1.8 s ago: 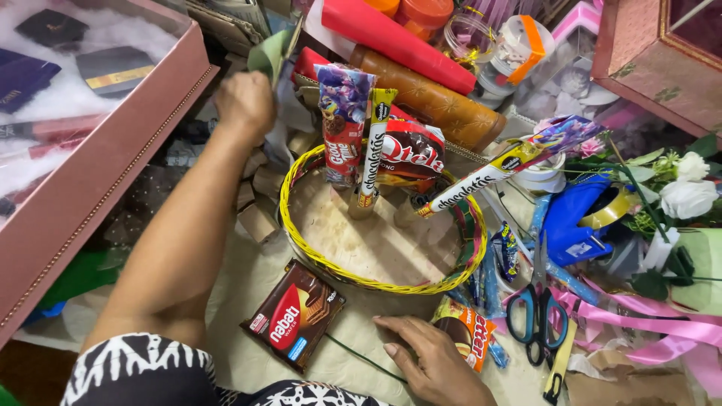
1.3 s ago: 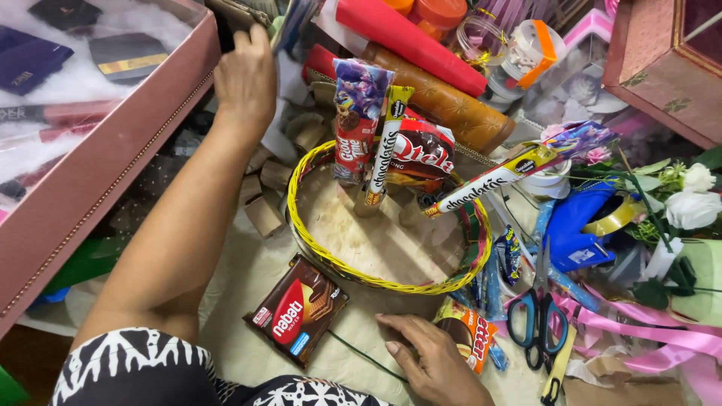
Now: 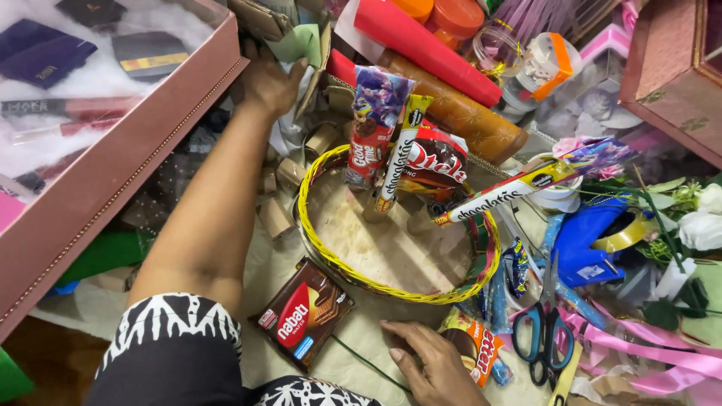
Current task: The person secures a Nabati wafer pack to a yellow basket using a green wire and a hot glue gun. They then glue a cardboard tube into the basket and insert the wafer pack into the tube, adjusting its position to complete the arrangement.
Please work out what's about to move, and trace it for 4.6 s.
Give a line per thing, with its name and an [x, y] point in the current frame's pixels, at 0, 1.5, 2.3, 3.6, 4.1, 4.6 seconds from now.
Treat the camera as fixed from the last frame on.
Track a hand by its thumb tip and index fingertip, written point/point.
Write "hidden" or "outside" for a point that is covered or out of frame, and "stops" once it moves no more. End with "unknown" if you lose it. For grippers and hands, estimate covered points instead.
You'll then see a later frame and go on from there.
rolled cardboard tube: hidden hidden [362, 223] [427, 289] [415, 291] [400, 232]
white cloth: [287, 126] [275, 117] stops
left hand: [306, 56]/[270, 65] [252, 166]/[258, 147] [351, 247]/[376, 208] [425, 283]/[433, 271] [416, 300]/[420, 263] [398, 246]/[409, 222]
right hand: [394, 350]/[384, 325] [392, 355]/[381, 326] [396, 357]/[387, 332] [431, 322]/[437, 271] [432, 319]/[418, 280] [445, 304]/[446, 270]

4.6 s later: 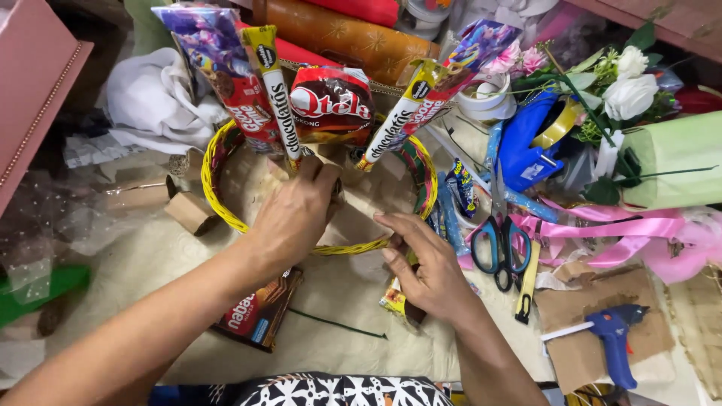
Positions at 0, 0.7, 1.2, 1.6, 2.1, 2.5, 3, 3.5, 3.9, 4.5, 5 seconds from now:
rolled cardboard tube: [332, 189] [333, 163] [330, 158] [331, 156] [348, 197] [322, 220] [296, 217] [286, 210] stops
blue hot glue gun: [615, 335] [615, 335] [615, 335] [615, 335] [615, 335] [615, 335] [613, 328] [549, 279] [355, 188] [351, 178] [355, 179]
left hand: [334, 204]/[338, 176] [316, 186]/[333, 159] [319, 179]/[331, 153] [321, 176]/[330, 154] [339, 218]/[343, 182] [313, 234]/[310, 193] [286, 231]/[283, 194] [279, 222]/[275, 190] stops
right hand: [385, 250]/[377, 215] [387, 248]/[375, 222] [385, 247]/[374, 222] [386, 247]/[373, 223] [411, 258]/[396, 231] [623, 350]/[642, 335] [617, 363]/[633, 343] [536, 313]/[546, 281] [379, 216]/[375, 204] [358, 200]/[370, 195] [364, 200]/[373, 191]

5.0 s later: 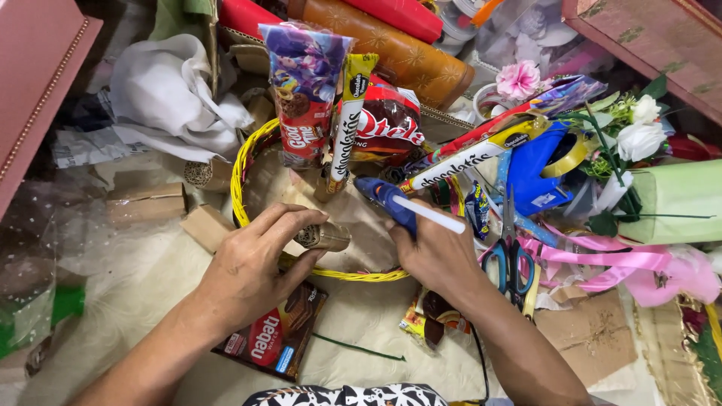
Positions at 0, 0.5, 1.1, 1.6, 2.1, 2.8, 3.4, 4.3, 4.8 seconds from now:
rolled cardboard tube: [323, 236] [322, 236] [321, 236] [322, 238] [322, 238] [323, 235] [324, 234] [342, 222] [371, 185]
blue hot glue gun: [386, 200] [380, 198] [382, 198] [378, 196] [385, 206] [386, 207] [477, 308] [606, 335] [614, 351]
left hand: [318, 249]/[324, 218] [318, 250]/[323, 219] [319, 249]/[322, 218] [319, 251]/[323, 220] [319, 251]/[323, 220] [322, 247]/[324, 216] [312, 250]/[311, 217] [342, 235]/[350, 209] [365, 182]/[363, 177]
right hand: [395, 223]/[402, 212] [385, 219]/[402, 214] [390, 222]/[394, 208] [382, 213]/[388, 209] [392, 225]/[409, 225] [394, 226]/[403, 227] [471, 338]/[494, 292] [608, 333]/[631, 317] [531, 313]/[538, 279]

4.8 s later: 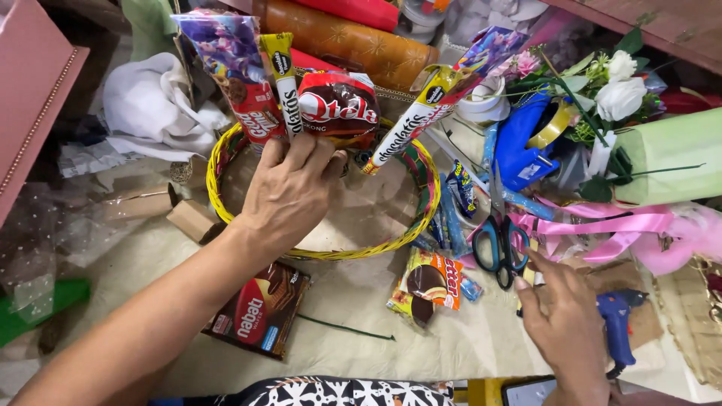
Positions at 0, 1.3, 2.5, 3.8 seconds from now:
left hand: [331, 164]/[330, 159] [335, 163]/[332, 164] [338, 168]/[333, 169] [243, 343]/[240, 283]
right hand: [521, 283]/[528, 250] [492, 286]/[491, 254] [472, 293]/[469, 260] [331, 341]/[346, 341]

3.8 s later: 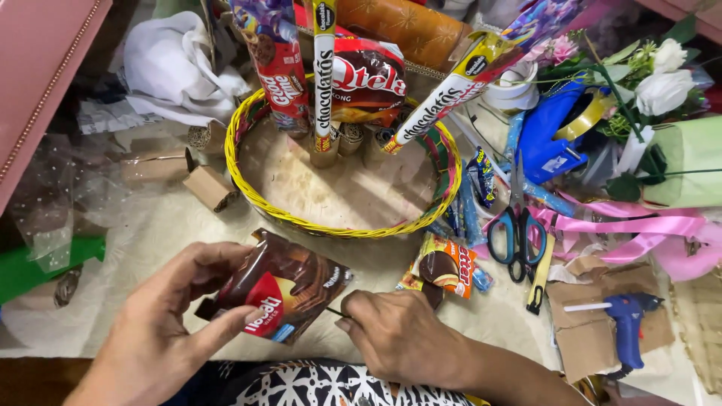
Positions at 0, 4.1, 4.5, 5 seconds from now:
Nabati wafer pack on a green wire: [278, 289] [418, 52] [432, 52] [437, 48]
left hand: [253, 313]/[252, 254] [423, 9]/outside [427, 15]/[464, 0] [406, 14]/outside
right hand: [340, 319]/[354, 321] [375, 179]/[368, 166] stops

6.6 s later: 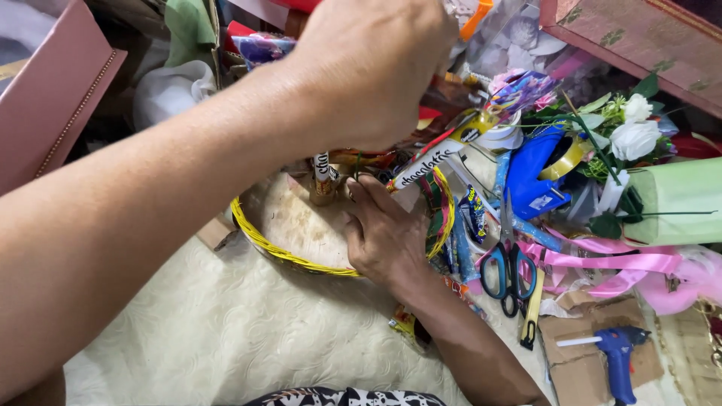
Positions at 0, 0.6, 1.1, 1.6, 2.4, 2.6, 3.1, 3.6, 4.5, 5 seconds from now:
Nabati wafer pack on a green wire: [438, 104] [458, 100] [471, 97] [453, 68] [427, 26] [611, 21] [534, 208] [499, 237] [540, 214] [574, 204]
left hand: [377, 94]/[396, 86] [388, 70]/[404, 83] [423, 62]/[443, 56] unknown
right hand: [350, 213]/[349, 182] [374, 213]/[367, 201] [487, 139]/[543, 58] [435, 92]/[416, 77] [490, 19]/[466, 27] [621, 57]/[582, 45] [579, 228]/[561, 199] [537, 249]/[519, 213] [576, 236]/[562, 200] [609, 235]/[620, 200]

